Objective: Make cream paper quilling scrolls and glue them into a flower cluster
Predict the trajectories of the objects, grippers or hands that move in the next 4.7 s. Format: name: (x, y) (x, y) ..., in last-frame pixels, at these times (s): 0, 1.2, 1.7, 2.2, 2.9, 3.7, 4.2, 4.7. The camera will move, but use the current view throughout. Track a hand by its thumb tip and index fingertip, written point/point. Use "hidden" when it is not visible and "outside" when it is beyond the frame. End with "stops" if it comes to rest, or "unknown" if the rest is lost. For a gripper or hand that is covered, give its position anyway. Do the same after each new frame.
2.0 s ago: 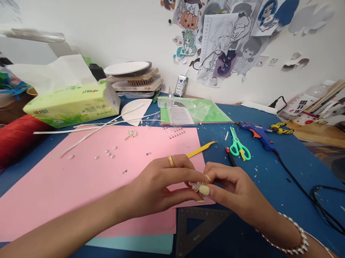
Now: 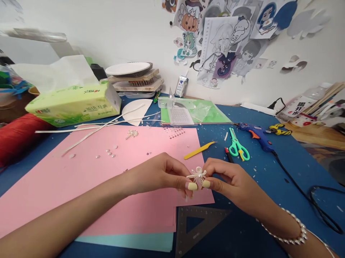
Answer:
cream quilled paper flower: (198, 177) (183, 147) (182, 141) (181, 141) (192, 155) (160, 160) hidden hidden
left hand: (196, 186)/(198, 192) (184, 149)/(184, 156) (180, 147)/(185, 147) (179, 145)/(180, 146) (186, 159)/(188, 162) (159, 157)/(163, 157) (171, 179)/(175, 170) (170, 161)/(175, 160)
right hand: (202, 180)/(204, 188) (234, 150)/(236, 161) (238, 138)/(237, 135) (292, 123)/(301, 123) (231, 164)/(226, 175) (282, 127)/(279, 136) (262, 132)/(262, 150) (254, 136)/(254, 146)

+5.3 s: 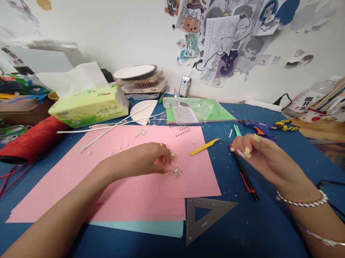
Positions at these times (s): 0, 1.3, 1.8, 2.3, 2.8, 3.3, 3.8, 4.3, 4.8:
cream quilled paper flower: (174, 156) (176, 164) (177, 164) (175, 158) (176, 163) (172, 161) (170, 164) (172, 169) (173, 171)
cream quilled paper flower: (177, 172) (177, 172) (177, 172) (177, 172) (177, 172) (177, 172) (181, 165) (189, 167) (187, 166)
left hand: (171, 170)/(169, 167) (180, 174)/(184, 163) (182, 175)/(187, 161) (180, 167)/(180, 163) (181, 170)/(184, 166) (176, 170)/(179, 157) (169, 164)/(172, 165) (167, 170)/(175, 170) (170, 170)/(175, 173)
right hand: (251, 137)/(249, 153) (235, 149)/(233, 160) (233, 148)/(230, 161) (232, 152)/(230, 169) (234, 155)/(231, 173) (233, 153)/(232, 167) (179, 180)/(176, 164) (187, 175)/(183, 165) (186, 172)/(183, 164)

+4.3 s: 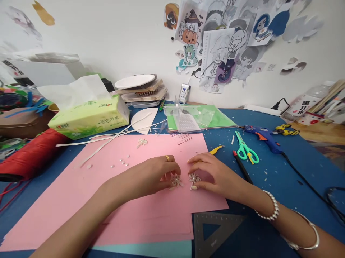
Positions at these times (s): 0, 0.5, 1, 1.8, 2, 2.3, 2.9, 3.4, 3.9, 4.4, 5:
cream quilled paper flower: (176, 181) (178, 184) (179, 183) (181, 183) (180, 183) (180, 183) (168, 170) stops
cream quilled paper flower: (143, 142) (143, 142) (143, 142) (143, 142) (143, 142) (143, 142) (143, 142) (142, 144) (146, 144) (188, 166) (198, 162)
left hand: (172, 183)/(180, 183) (175, 182)/(180, 186) (177, 181)/(182, 184) (177, 181)/(182, 184) (178, 181)/(183, 184) (178, 180)/(184, 182) (163, 162)/(170, 154) (144, 143)/(147, 141) (154, 144)/(151, 145) (194, 175)/(190, 164) (166, 141)/(166, 146)
right hand: (192, 188)/(188, 176) (191, 185)/(187, 176) (190, 186)/(187, 176) (189, 186)/(185, 175) (189, 187)/(185, 175) (188, 188)/(184, 174) (191, 182)/(184, 171) (194, 176)/(187, 171) (195, 173)/(190, 168) (189, 192)/(186, 166) (203, 168)/(197, 159)

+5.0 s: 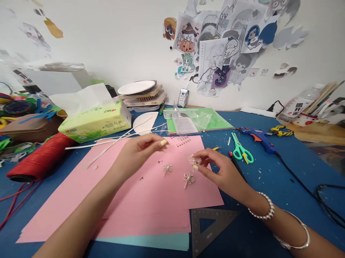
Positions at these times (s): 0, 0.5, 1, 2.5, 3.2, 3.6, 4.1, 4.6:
cream quilled paper flower: (168, 169) (168, 169) (180, 165) (179, 169) (179, 173) (177, 169) stops
cream quilled paper flower: (195, 161) (211, 143) (241, 128) (194, 166) (195, 160) (193, 162) (187, 164) (186, 167)
left hand: (165, 142)/(165, 147) (182, 166)/(186, 155) (186, 159)/(188, 162) (185, 154)/(186, 160) (180, 178)/(180, 169) (173, 170)/(182, 163) (174, 170)/(182, 165) (176, 170)/(183, 159)
right hand: (199, 166)/(194, 158) (215, 145)/(211, 139) (241, 132)/(230, 126) (197, 171)/(193, 163) (197, 164)/(192, 156) (195, 165)/(191, 158) (188, 167)/(185, 161) (187, 168)/(181, 161)

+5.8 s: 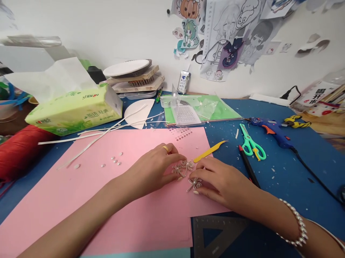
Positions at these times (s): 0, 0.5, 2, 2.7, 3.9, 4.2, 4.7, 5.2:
cream quilled paper flower: (196, 183) (199, 171) (198, 172) stops
left hand: (180, 174)/(187, 162) (180, 174)/(188, 160) (177, 170)/(186, 160) (176, 170)/(185, 160) (160, 142)/(162, 132) (136, 131)/(139, 125) (191, 215)/(200, 189) (198, 216)/(203, 185)
right hand: (197, 188)/(188, 180) (199, 176)/(194, 168) (201, 175)/(197, 167) (200, 175)/(197, 168) (221, 149)/(217, 150) (246, 125)/(240, 134) (231, 135)/(230, 147) (225, 140)/(228, 151)

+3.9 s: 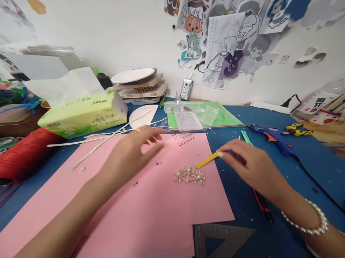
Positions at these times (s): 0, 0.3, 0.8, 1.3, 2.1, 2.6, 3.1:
cream quilled paper flower: (178, 176) (178, 176) (180, 175) (179, 175) (166, 180) (164, 182) (162, 182)
cream quilled paper flower: (199, 178) (199, 178) (199, 178) (199, 178) (186, 186) (183, 189) (183, 189)
cream quilled paper flower: (189, 171) (189, 171) (189, 172) (189, 171) (177, 178) (173, 179) (173, 179)
left hand: (164, 147)/(165, 138) (142, 137)/(145, 130) (193, 222)/(202, 195) (200, 224)/(205, 191) (178, 226)/(185, 196) (163, 223)/(177, 199) (168, 243)/(181, 214)
right hand: (223, 155)/(219, 156) (247, 133)/(242, 141) (233, 142)/(232, 153) (227, 147)/(230, 157) (222, 153)/(224, 162) (220, 156)/(219, 163) (220, 159)/(221, 167)

